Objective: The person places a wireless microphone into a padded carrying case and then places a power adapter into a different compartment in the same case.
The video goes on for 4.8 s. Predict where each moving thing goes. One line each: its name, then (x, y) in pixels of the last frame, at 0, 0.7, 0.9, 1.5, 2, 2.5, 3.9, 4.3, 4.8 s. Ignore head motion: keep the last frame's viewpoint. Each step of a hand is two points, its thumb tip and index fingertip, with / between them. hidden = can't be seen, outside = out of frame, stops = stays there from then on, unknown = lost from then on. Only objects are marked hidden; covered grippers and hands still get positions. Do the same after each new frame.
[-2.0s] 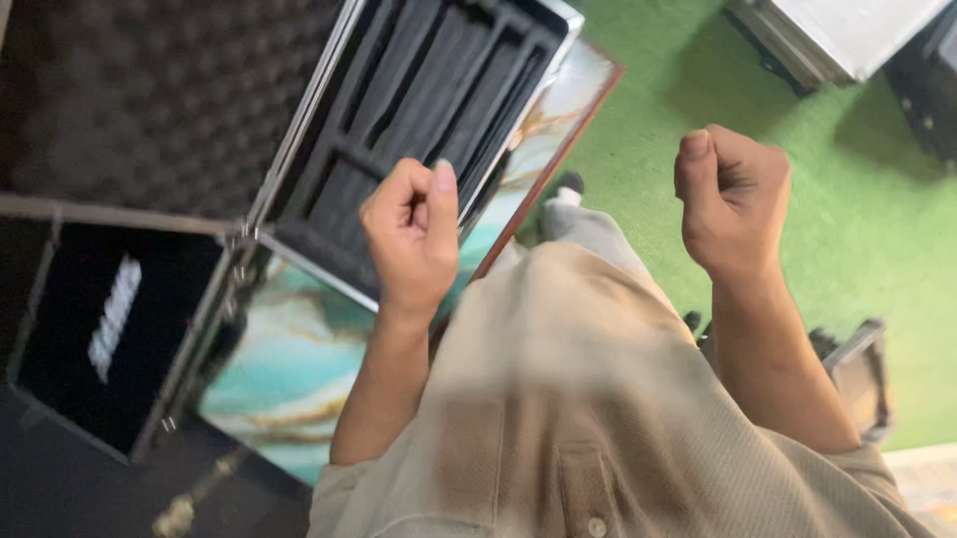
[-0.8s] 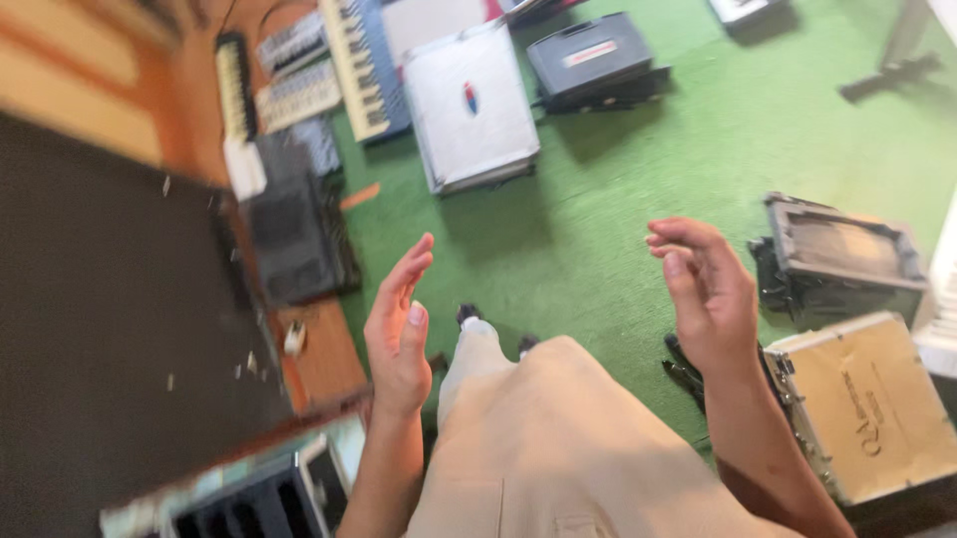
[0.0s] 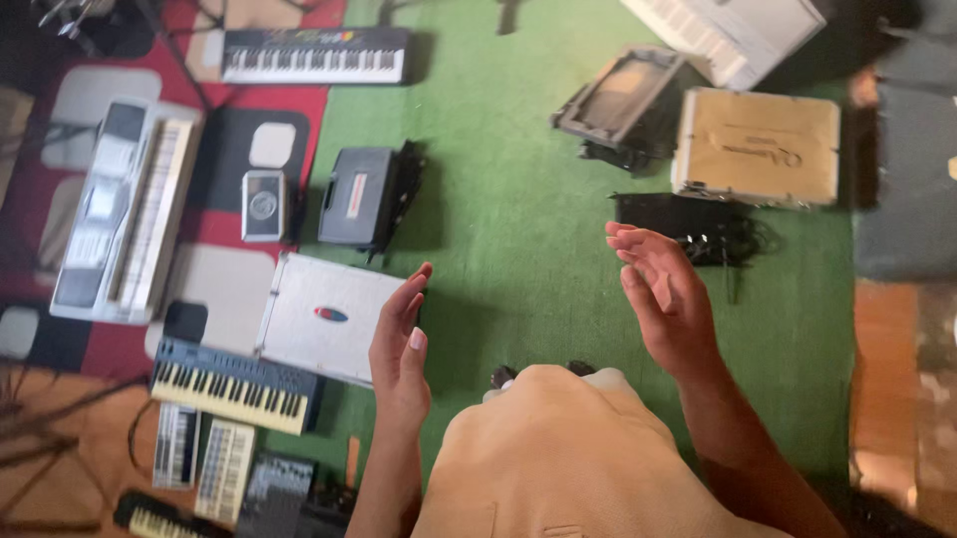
left hand: (418, 328)/(419, 278) (583, 280)/(593, 234) (618, 285)/(622, 239) (688, 292)/(685, 256) (670, 236)/(671, 204) (555, 85)/(563, 64) outside outside outside
right hand: (625, 272)/(619, 239) (785, 310)/(792, 276) (816, 313)/(821, 278) (882, 313)/(880, 282) (854, 263)/(849, 233) (718, 111)/(718, 88) outside outside outside

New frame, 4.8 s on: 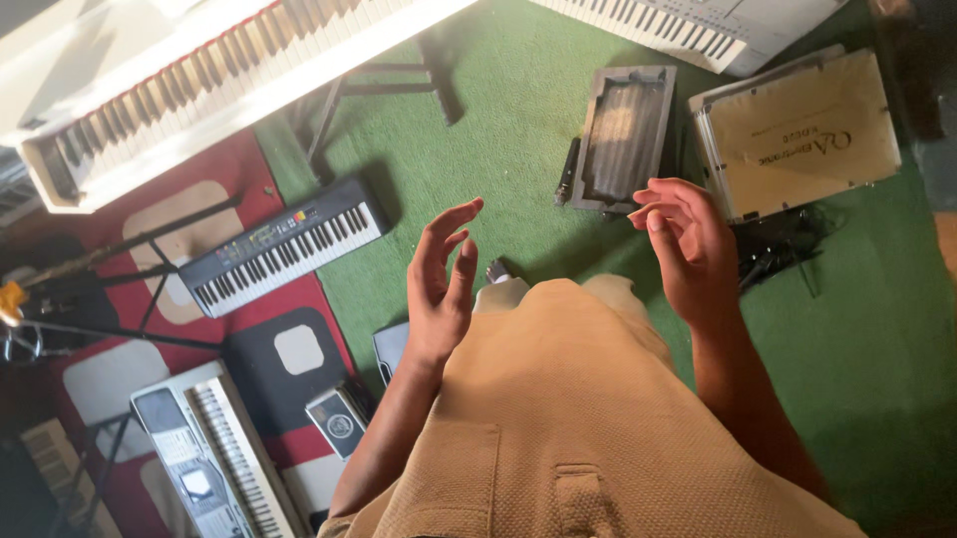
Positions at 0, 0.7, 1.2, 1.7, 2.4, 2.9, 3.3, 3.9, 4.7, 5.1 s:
left hand: (472, 243)/(469, 209) (507, 102)/(508, 73) (527, 37)/(545, 1) (511, 22)/outside (551, 78)/(582, 56) (578, 117)/(590, 107) (567, 144)/(572, 135) (555, 164)/(556, 156) (560, 187)/(557, 183) (562, 180)/(559, 171)
right hand: (651, 216)/(654, 183) (679, 125)/(694, 92) (681, 122)/(703, 96) (612, 171)/(642, 158) (647, 216)/(670, 206) (643, 209)/(657, 198) (608, 204)/(620, 199) (571, 199)/(579, 194) (549, 197)/(561, 191) (551, 192)/(568, 185)

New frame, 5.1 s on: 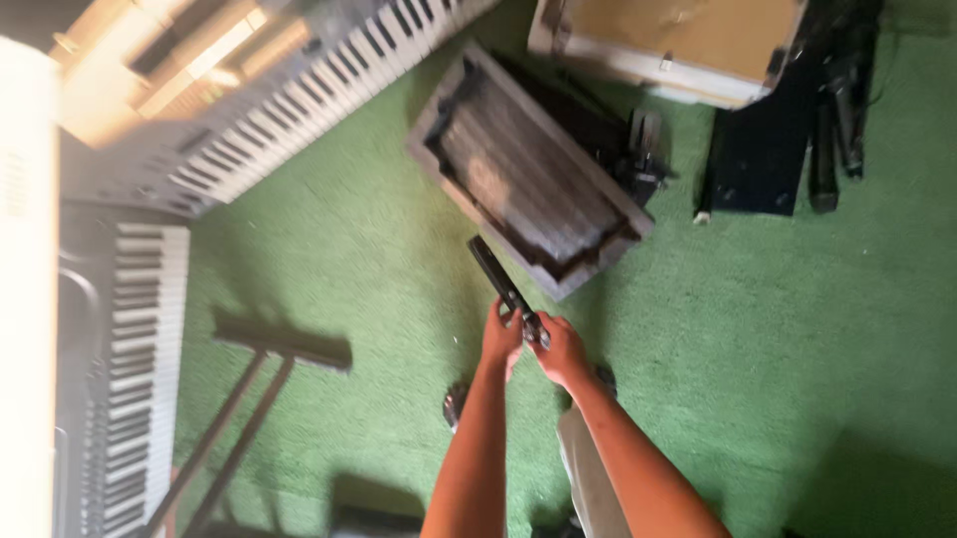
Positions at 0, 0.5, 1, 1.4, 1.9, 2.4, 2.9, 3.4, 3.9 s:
black wireless microphone: (508, 291) (541, 335) hidden hidden hidden hidden hidden hidden hidden
left hand: (521, 306)/(503, 293) (583, 366)/(543, 310) unknown
right hand: (527, 341)/(534, 308) (620, 463)/(635, 371) unknown

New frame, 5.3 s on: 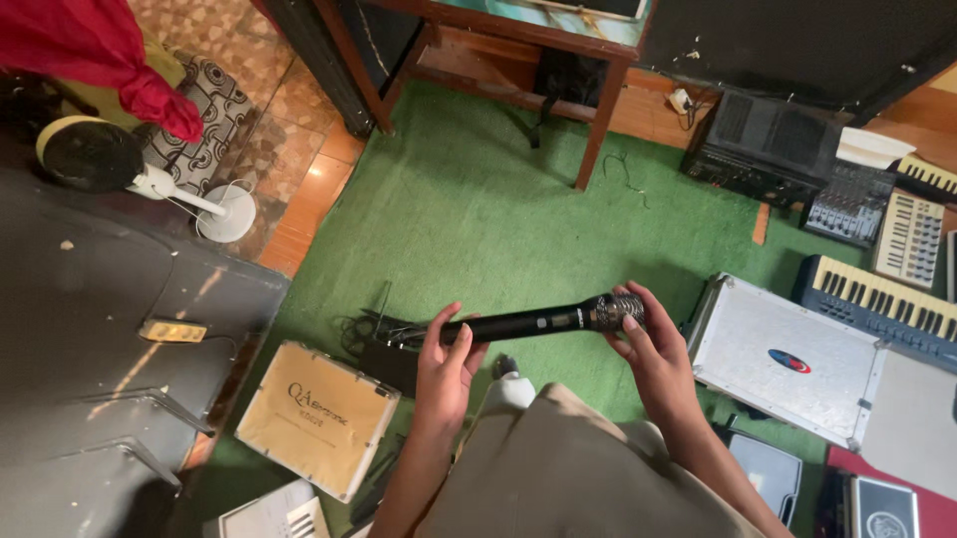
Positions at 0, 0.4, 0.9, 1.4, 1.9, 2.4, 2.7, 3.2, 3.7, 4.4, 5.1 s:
black wireless microphone: (543, 321) (491, 258) (501, 201) (538, 107) (533, 48) outside outside outside outside outside outside
left hand: (465, 329)/(458, 305) (418, 263)/(417, 243) (434, 207)/(429, 191) (473, 116)/(464, 103) (474, 52)/(464, 40) outside outside outside outside outside outside
right hand: (629, 320)/(629, 285) (570, 259)/(576, 229) (574, 194)/(579, 169) (610, 99)/(611, 75) (600, 45)/(605, 26) outside outside outside outside outside outside

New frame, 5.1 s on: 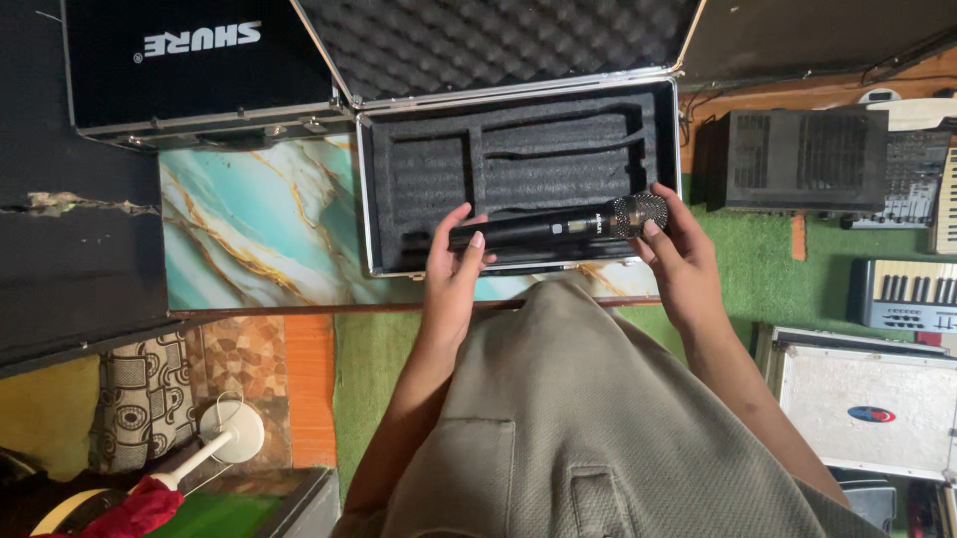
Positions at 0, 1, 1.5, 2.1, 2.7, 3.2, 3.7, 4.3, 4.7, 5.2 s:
black wireless microphone: (558, 227) (555, 120) (557, 115) (560, 127) (555, 121) (559, 122) stops
left hand: (479, 236)/(470, 207) (506, 123)/(498, 105) (512, 129)/(506, 105) (512, 143)/(505, 129) (519, 152)/(511, 118) (521, 150)/(509, 120) (508, 130)/(505, 127) (511, 142)/(508, 126) (507, 139)/(506, 127) (527, 152)/(511, 110)
right hand: (648, 227)/(656, 185) (612, 138)/(629, 98) (619, 126)/(629, 84) (614, 134)/(618, 102) (606, 145)/(614, 103) (627, 129)/(616, 98) (637, 120)/(624, 99) (627, 129)/(625, 110) (626, 126)/(619, 105) (595, 146)/(618, 99)

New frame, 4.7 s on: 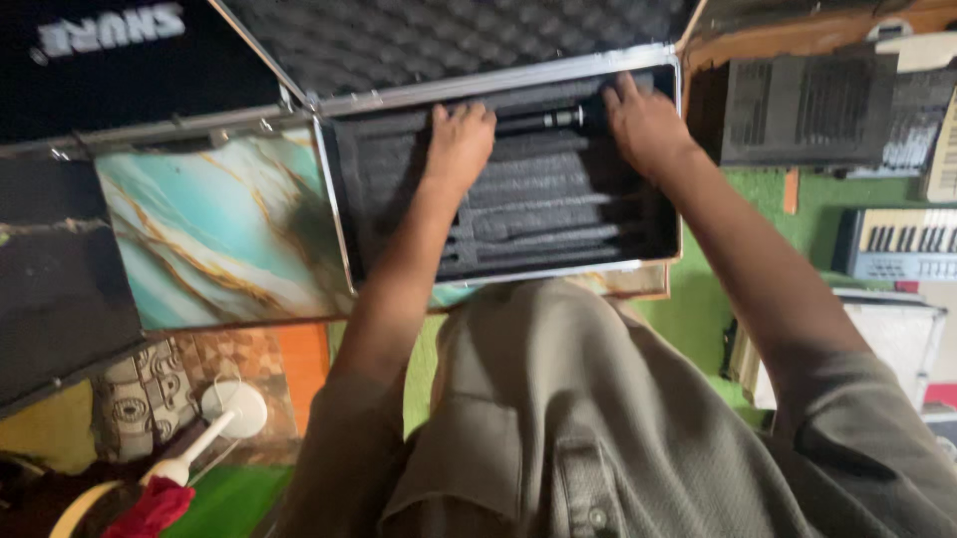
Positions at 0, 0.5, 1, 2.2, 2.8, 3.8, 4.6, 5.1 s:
left hand: (488, 136)/(486, 122) (511, 154)/(491, 108) (504, 162)/(481, 115) (531, 330)/(497, 274) (534, 295)/(528, 313) outside outside outside
right hand: (620, 117)/(612, 91) (587, 146)/(612, 92) (587, 154)/(609, 96) (694, 352)/(742, 302) (699, 435)/(675, 422) outside outside outside

